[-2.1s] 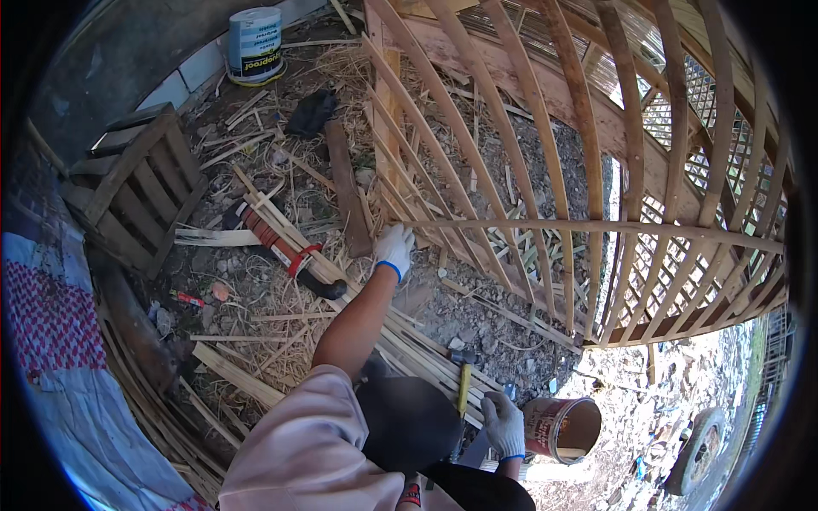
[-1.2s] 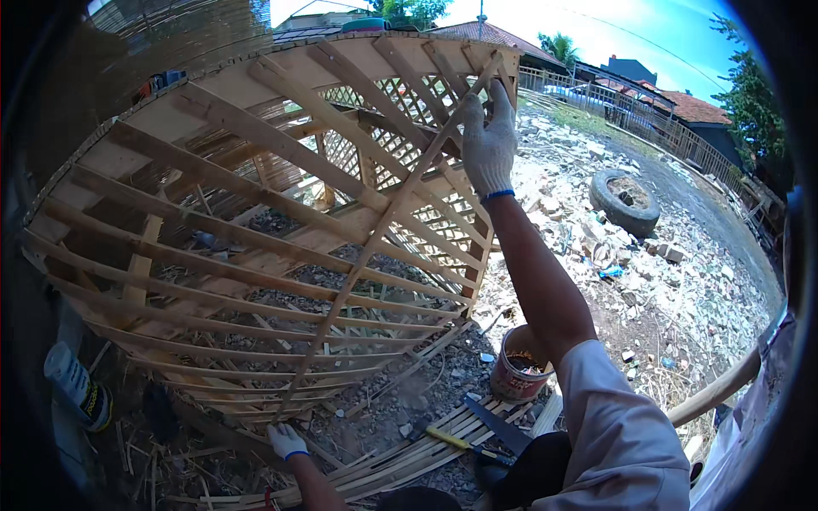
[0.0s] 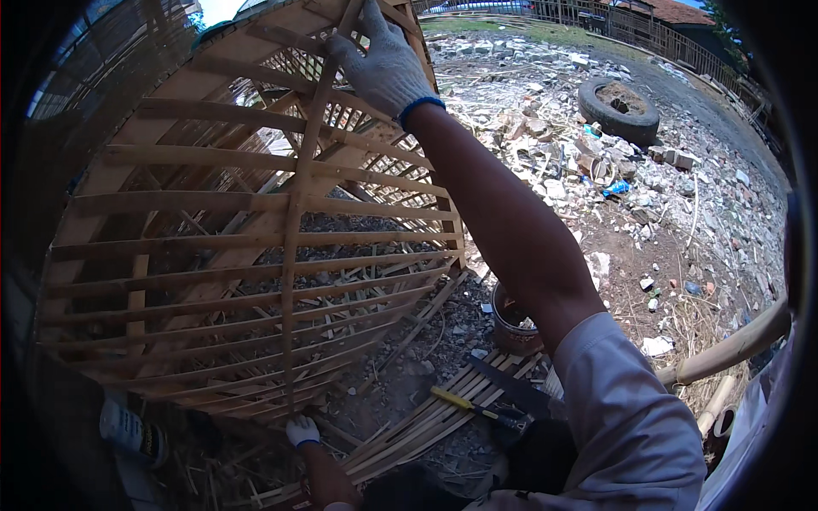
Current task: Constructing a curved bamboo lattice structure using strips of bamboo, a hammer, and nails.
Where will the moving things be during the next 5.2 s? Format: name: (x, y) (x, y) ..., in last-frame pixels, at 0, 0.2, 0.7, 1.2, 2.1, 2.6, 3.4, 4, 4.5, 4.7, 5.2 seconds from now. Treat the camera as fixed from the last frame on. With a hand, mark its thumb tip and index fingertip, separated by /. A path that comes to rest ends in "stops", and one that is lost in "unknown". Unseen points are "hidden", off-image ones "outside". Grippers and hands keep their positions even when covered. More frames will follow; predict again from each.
yellow-handled hammer: (456, 401) (456, 401) (456, 401) (453, 396) (474, 439) stops
left hand: (290, 416)/(291, 422) (290, 419)/(296, 417) (286, 441)/(290, 441) (379, 466)/(366, 459) (394, 451)/(388, 441) (394, 436)/(395, 429) (415, 431)/(417, 427) (417, 425)/(419, 422) (417, 424)/(418, 421) (414, 427)/(416, 423) (423, 427)/(425, 423)
right hand: (341, 44)/(363, 22) (397, 117)/(420, 81) (465, 427)/(457, 418) (480, 411)/(470, 392) (514, 335)/(508, 331) (521, 324)/(511, 323) (526, 330)/(521, 332) (525, 352)/(525, 354) (530, 341)/(528, 344) (530, 330)/(528, 331) (530, 318)/(523, 325)

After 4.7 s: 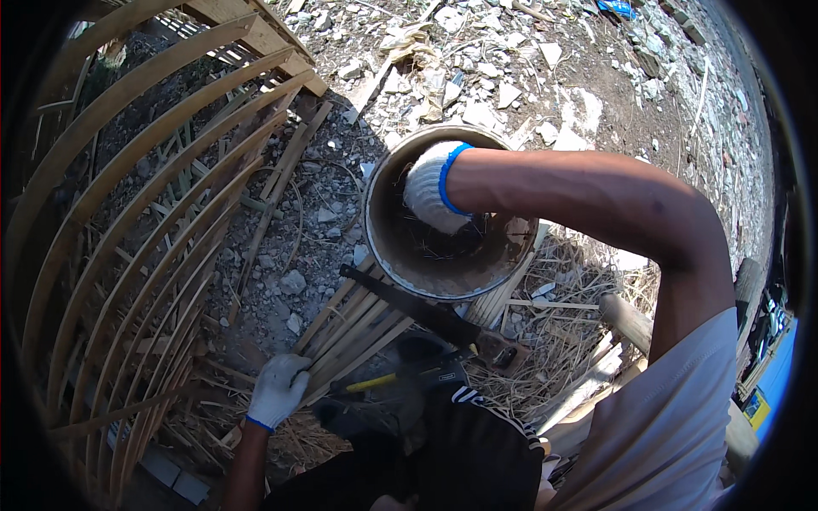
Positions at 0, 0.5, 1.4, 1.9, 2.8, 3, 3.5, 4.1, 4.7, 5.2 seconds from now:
round can of nails: (450, 215) (450, 215) (450, 215) (450, 215) (443, 217) (405, 261) (284, 298) (323, 254) (344, 240) (326, 198)
left hand: (304, 376)/(306, 364) (315, 374)/(317, 362) (314, 371)/(315, 359) (317, 370)/(319, 359) (397, 249)/(389, 213) (330, 258)/(344, 211) (188, 287)/(175, 232) (266, 264)/(248, 211) (280, 240)/(270, 184) (257, 206)/(253, 168)
right hand: (455, 217)/(452, 211) (456, 202)/(442, 206) (476, 221)/(462, 223) (481, 223)/(475, 222) (434, 182)/(434, 172) (440, 175)/(445, 129) (347, 279)/(336, 267) (376, 308)/(388, 302) (332, 166)/(322, 152) (331, 177)/(334, 169)

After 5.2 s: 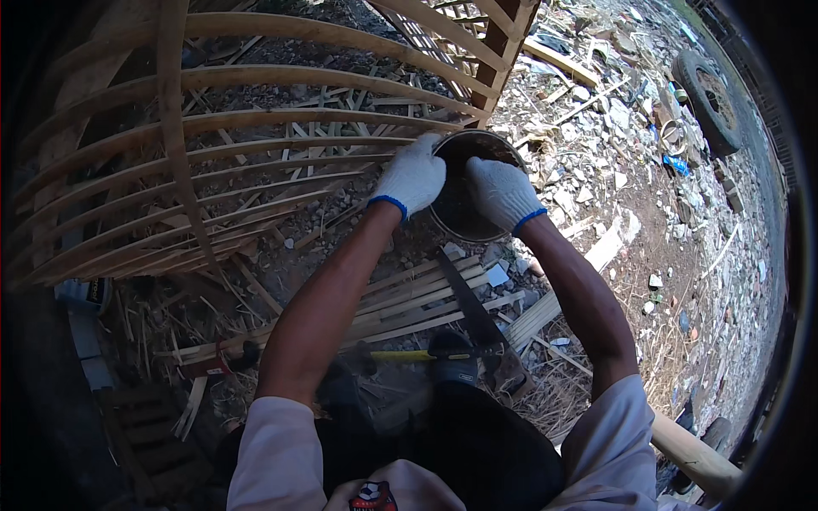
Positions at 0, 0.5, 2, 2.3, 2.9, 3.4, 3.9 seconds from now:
round can of nails: (473, 187) (510, 166) stops
hand saw: (478, 319) (478, 319) (493, 262) (504, 304) stops
long thin bamboo strip: hidden hidden hidden (337, 336) (329, 333) (308, 207) outside
left hand: (437, 160)/(437, 140) (396, 265)/(397, 246) (290, 356)/(284, 350) (292, 349)/(285, 344) (279, 353)/(278, 347) (237, 310)/(231, 295) (146, 200)/(143, 175)
right hand: (478, 179)/(479, 176) (477, 274)/(471, 265) (474, 277)/(478, 259) (440, 305)/(436, 288) (427, 310)/(419, 302) (516, 76)/outside unknown

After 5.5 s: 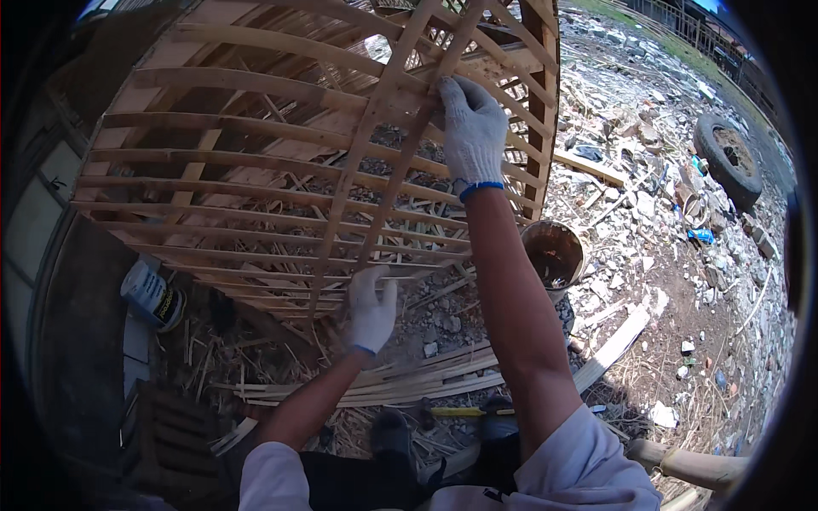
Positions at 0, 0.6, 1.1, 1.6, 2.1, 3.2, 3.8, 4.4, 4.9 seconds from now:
long thin bamboo strip: (409, 153) (402, 172) (390, 192) (386, 199) (421, 144) (395, 201) (393, 212) (409, 174) (400, 169)
left hand: (384, 276)/(372, 259) (360, 262)/(371, 275) (358, 258)/(381, 275) (360, 256)/(382, 270) (335, 292)/(351, 298) (341, 288)/(353, 301) (348, 285)/(359, 299) (350, 284)/(347, 301) (341, 285)/(350, 296)
right hand: (440, 86)/(436, 86) (449, 78)/(451, 80) (434, 76)/(448, 70) (433, 73)/(445, 68) (433, 85)/(447, 82) (435, 69)/(457, 68) (442, 66)/(456, 67) (446, 76)/(455, 71) (444, 79)/(455, 74)

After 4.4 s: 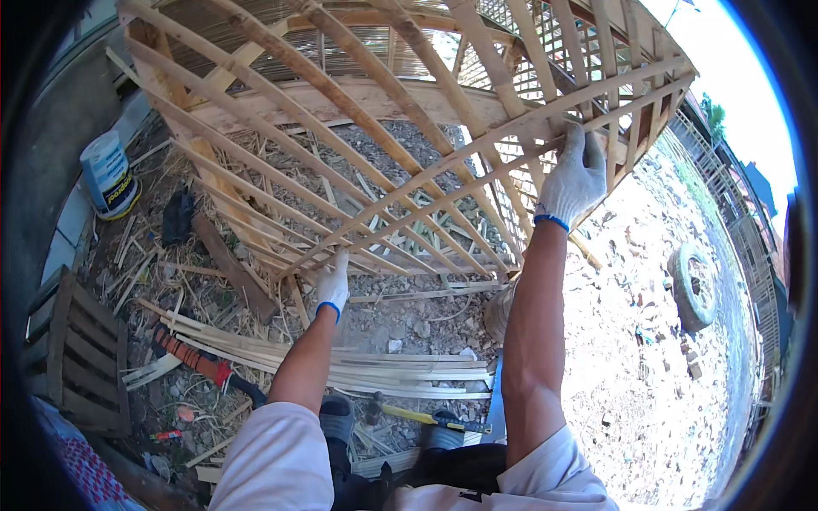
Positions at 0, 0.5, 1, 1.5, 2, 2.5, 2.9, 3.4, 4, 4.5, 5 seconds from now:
long thin bamboo strip: (483, 180) (472, 171) (481, 153) (490, 135) (490, 128) (487, 128) (532, 147) (474, 128) (461, 145) (455, 138) (574, 180)
left hand: (351, 250)/(330, 263) (338, 246)/(334, 260) (334, 246)/(320, 260) (334, 245)/(318, 257) (329, 244)/(315, 260) (325, 242)/(318, 259) unknown
right hand: (583, 132)/(583, 130) (583, 134)/(584, 133) (581, 138)/(582, 133) (576, 132)/(577, 128) (579, 134)/(575, 129) (576, 128)/(568, 125) (577, 128)/(568, 127) (578, 127)/(567, 125) (589, 129)/(581, 130) (593, 128)/(584, 126) (620, 148)/(605, 128)

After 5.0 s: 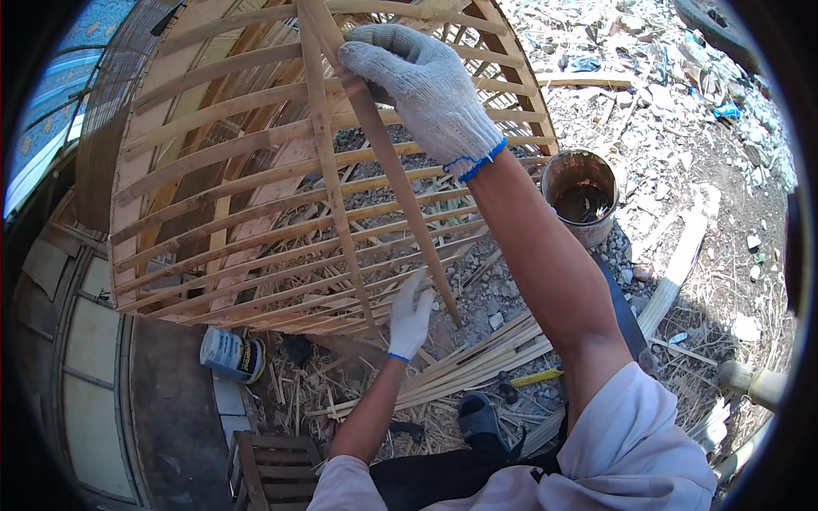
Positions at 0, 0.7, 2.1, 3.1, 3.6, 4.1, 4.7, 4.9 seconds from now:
long thin bamboo strip: (371, 125) (72, 313) (364, 117) (419, 75) (372, 86) (373, 105) (383, 152) (386, 155)
left hand: (434, 294)/(424, 274) (263, 394)/(263, 355) (366, 277)/(376, 266) (393, 254)/(386, 242) (392, 256)/(377, 238) (407, 273)/(381, 257) (399, 300)/(394, 296) (407, 298)/(402, 292)
right hand: (349, 56)/(343, 50) (123, 351)/(109, 339) (348, 146)/(362, 148) (420, 56)/(436, 45) (366, 59)/(376, 29) (364, 55)/(372, 24) (364, 46)/(377, 15) (371, 43)/(385, 13)

